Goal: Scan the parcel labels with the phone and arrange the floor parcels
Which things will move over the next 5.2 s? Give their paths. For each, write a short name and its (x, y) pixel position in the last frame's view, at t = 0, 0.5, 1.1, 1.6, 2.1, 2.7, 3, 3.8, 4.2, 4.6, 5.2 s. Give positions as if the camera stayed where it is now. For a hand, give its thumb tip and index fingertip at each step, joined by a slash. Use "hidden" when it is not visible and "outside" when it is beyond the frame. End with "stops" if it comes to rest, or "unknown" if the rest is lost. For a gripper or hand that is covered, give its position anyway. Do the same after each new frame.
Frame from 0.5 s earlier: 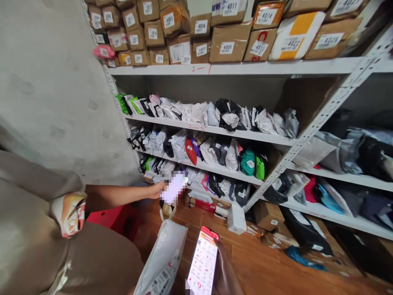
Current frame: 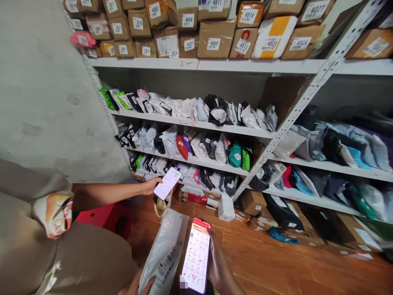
smartphone with lit screen: (196, 256) (197, 256) (196, 250) (203, 247) (204, 246) (201, 244) (201, 241) (200, 234) stops
white plastic mailer with shipping label and handwritten number: (161, 252) (164, 253) (185, 247) (190, 247) (191, 252) (188, 248) (187, 244) (186, 241) (188, 239) (188, 241) (189, 243)
right hand: (205, 226)/(192, 231) (201, 223)/(194, 231) (205, 237)/(199, 223) (201, 269)/(209, 225) (204, 267)/(212, 223) (207, 273)/(214, 221) (204, 267)/(213, 219) (203, 257)/(209, 216) (201, 250)/(209, 215) (209, 228)/(204, 222) (215, 223)/(206, 223)

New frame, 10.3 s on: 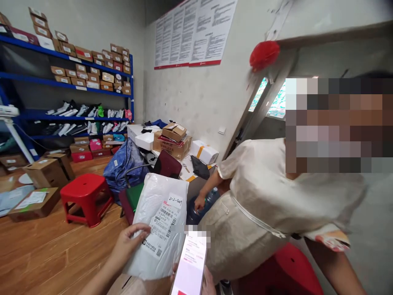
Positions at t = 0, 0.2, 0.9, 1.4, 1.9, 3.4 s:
smartphone with lit screen: (190, 266) (174, 236) (166, 185) (161, 187) (160, 189) (153, 184)
white plastic mailer with shipping label and handwritten number: (157, 225) (146, 206) (132, 180) (130, 181) (127, 183) (121, 182)
left hand: (151, 229)/(150, 231) (139, 209)/(139, 213) (128, 186)/(127, 189) (127, 187)/(126, 191) (123, 190)/(123, 193) (117, 189)/(115, 195)
right hand: (192, 262)/(180, 251) (187, 229)/(169, 228) (174, 174)/(161, 182) (165, 177)/(162, 179) (162, 175)/(158, 182) (155, 187)/(153, 179)

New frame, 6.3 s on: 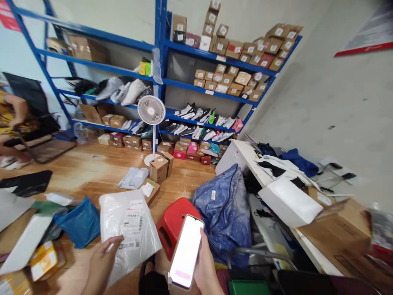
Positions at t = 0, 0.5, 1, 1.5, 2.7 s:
smartphone with lit screen: (187, 252) (168, 175) (156, 170) (144, 164) (147, 175)
white plastic mailer with shipping label and handwritten number: (128, 231) (115, 183) (145, 183) (165, 180) (164, 180)
left hand: (121, 239)/(122, 240) (113, 182)/(112, 185) (139, 167)/(141, 168) (155, 160)/(153, 166) (157, 164)/(154, 170)
right hand: (198, 228)/(186, 231) (176, 164)/(170, 167) (167, 161)/(164, 165) (157, 158)/(154, 161) (162, 169)/(158, 170)

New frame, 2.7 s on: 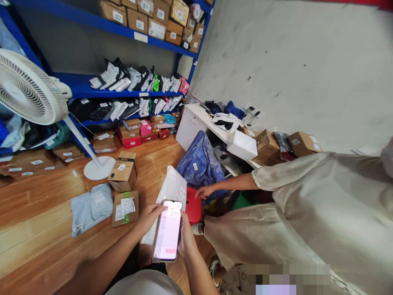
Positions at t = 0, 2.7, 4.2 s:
smartphone with lit screen: (168, 231) (119, 210) (137, 203)
white plastic mailer with shipping label and handwritten number: (166, 201) (157, 168) hidden
left hand: (166, 206)/(166, 214) (116, 203)/(119, 210) (123, 211)/(123, 213)
right hand: (180, 207)/(168, 208) (121, 197)/(118, 204) (138, 200)/(138, 199)

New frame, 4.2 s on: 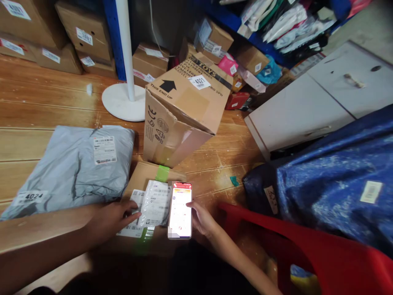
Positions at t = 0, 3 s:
smartphone with lit screen: (181, 211) (156, 225)
left hand: (138, 212)/(136, 211) (138, 204)/(142, 200)
right hand: (186, 204)/(184, 196) (169, 203)/(161, 202)

